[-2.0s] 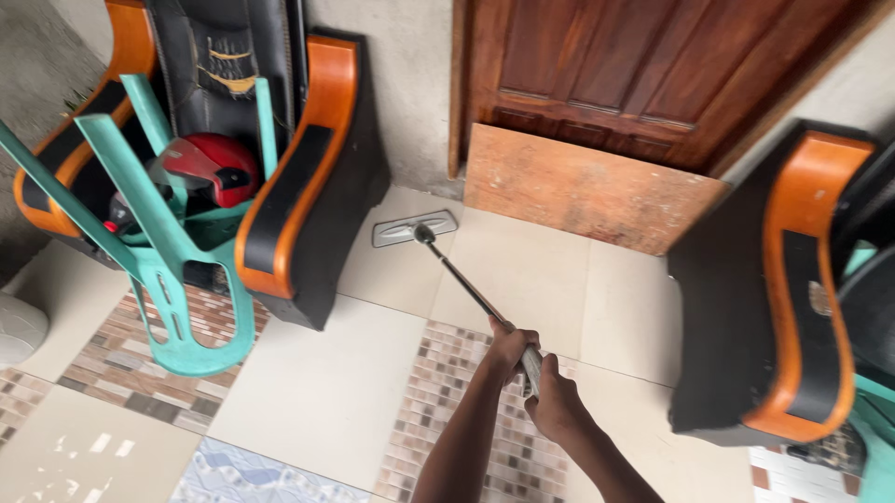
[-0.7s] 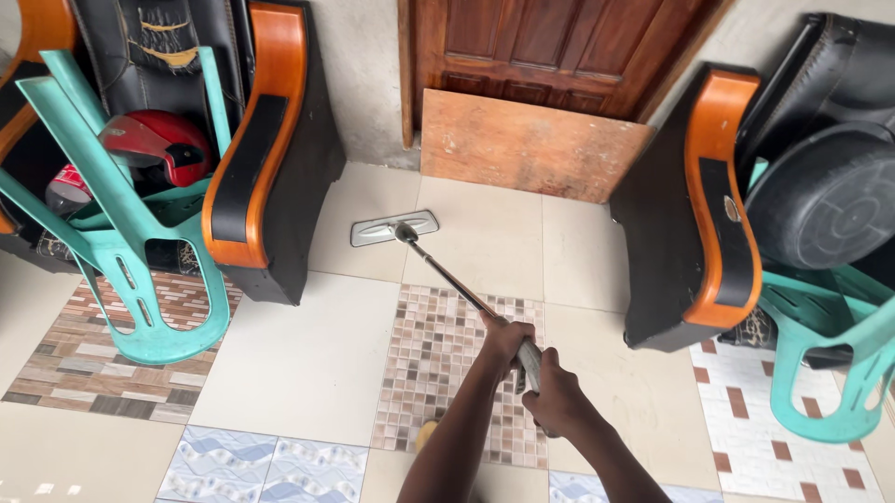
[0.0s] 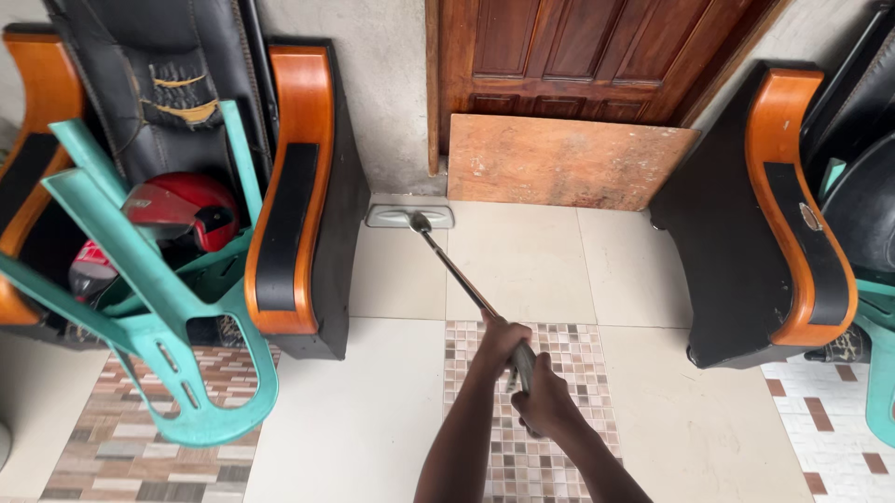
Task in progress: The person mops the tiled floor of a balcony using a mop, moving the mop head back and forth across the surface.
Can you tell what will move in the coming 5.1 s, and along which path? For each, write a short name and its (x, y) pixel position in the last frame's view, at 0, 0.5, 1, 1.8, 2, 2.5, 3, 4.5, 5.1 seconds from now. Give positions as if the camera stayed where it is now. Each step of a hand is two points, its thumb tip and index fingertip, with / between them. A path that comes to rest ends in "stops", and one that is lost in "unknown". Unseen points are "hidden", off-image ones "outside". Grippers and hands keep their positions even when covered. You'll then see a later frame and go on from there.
flat mop with long handle: (461, 279) (456, 286) (449, 269) (479, 313) (507, 353) (563, 414) (501, 307) (545, 319) (550, 336)
left hand: (527, 334)/(473, 324) (527, 341)/(494, 332) (508, 326)/(480, 317) (534, 364)/(494, 342) (576, 418)/(520, 383) (660, 485)/(587, 436) (541, 367)/(506, 331) (595, 381)/(547, 344) (595, 392)/(553, 351)
right hand: (518, 393)/(532, 367) (518, 404)/(534, 372) (498, 380)/(514, 353) (550, 433)/(554, 406) (593, 499)/(600, 455) outside (533, 414)/(536, 436) (600, 425)/(593, 451) (588, 431)/(592, 469)

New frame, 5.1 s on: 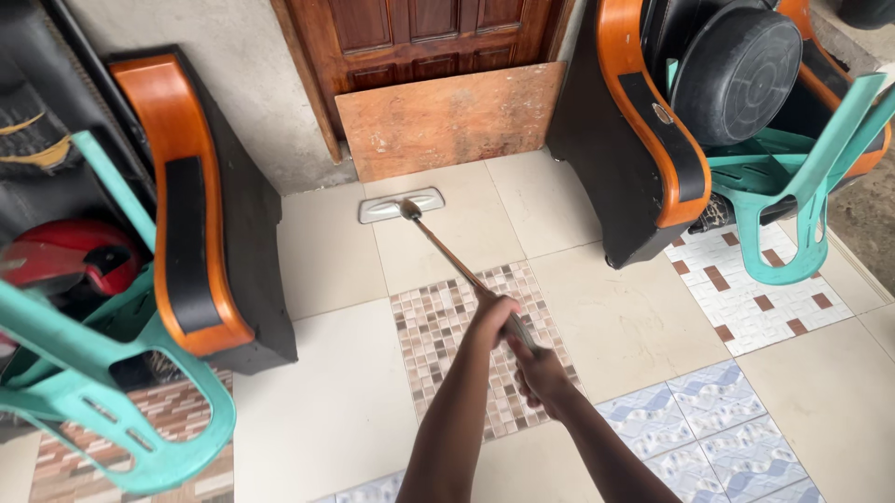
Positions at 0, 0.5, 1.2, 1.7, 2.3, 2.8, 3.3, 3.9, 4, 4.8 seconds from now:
flat mop with long handle: (463, 270) (528, 340) (476, 236) (502, 257) (554, 283) (482, 232) (505, 260) (582, 306) (574, 295) (518, 234)
left hand: (516, 308)/(475, 285) (608, 395)/(541, 362) (527, 283)/(482, 262) (543, 280)/(549, 293) (592, 293)/(609, 317) (510, 249)/(498, 251) (559, 285)/(526, 269) (653, 336)/(594, 310) (640, 325)/(586, 302) (570, 271)/(520, 257)
right hand: (510, 338)/(521, 370) (620, 438)/(627, 475) (525, 306)/(528, 331) (557, 312)/(560, 340) (655, 334)/(624, 360) (543, 272)/(526, 301) (579, 306)/(559, 336) (681, 368)/(665, 404) (668, 357)/(651, 392) (579, 282)/(568, 317)

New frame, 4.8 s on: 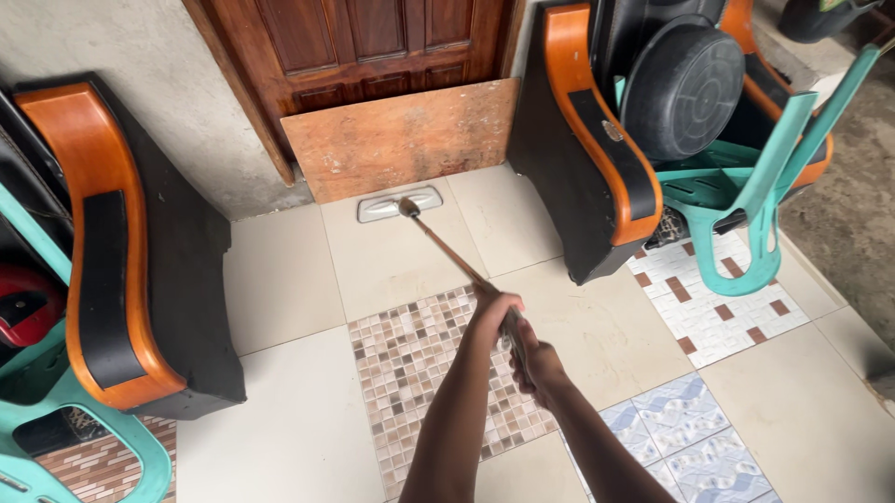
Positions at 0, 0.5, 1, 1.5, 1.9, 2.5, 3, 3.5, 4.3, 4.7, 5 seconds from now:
flat mop with long handle: (464, 267) (545, 330) (551, 322) (495, 250) (516, 271) (617, 340) (558, 282) (503, 246) (598, 343) (561, 292) (519, 248)
left hand: (519, 303)/(471, 287) (630, 366)/(561, 345) (641, 372)/(583, 345) (553, 291)/(512, 271) (573, 310)/(531, 290) (705, 362)/(621, 347) (636, 320)/(583, 299) (549, 279)/(516, 266) (678, 379)/(606, 352) (627, 322)/(571, 305) (568, 280)/(526, 267)
right hand: (525, 318)/(515, 356) (653, 396)/(640, 436) (658, 399)/(643, 438) (562, 310)/(553, 347) (586, 331)/(577, 368) (735, 416)/(735, 438) (642, 357)/(643, 380) (548, 311)/(552, 332) (704, 431)/(710, 465) (656, 360)/(655, 392) (580, 305)/(583, 333)

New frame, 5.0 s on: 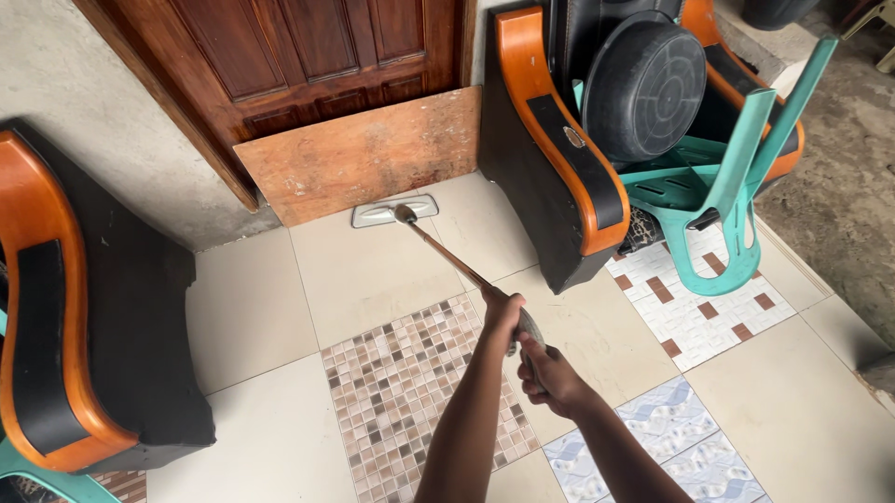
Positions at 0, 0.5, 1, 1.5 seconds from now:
flat mop with long handle: (466, 270) (471, 283) (565, 360) (531, 309)
left hand: (522, 297)/(480, 284) (531, 317)/(489, 300) (652, 389)/(578, 363) (604, 350)/(547, 322)
right hand: (524, 331)/(529, 360) (532, 345)/(544, 376) (671, 436)/(693, 473) (611, 386)/(620, 412)

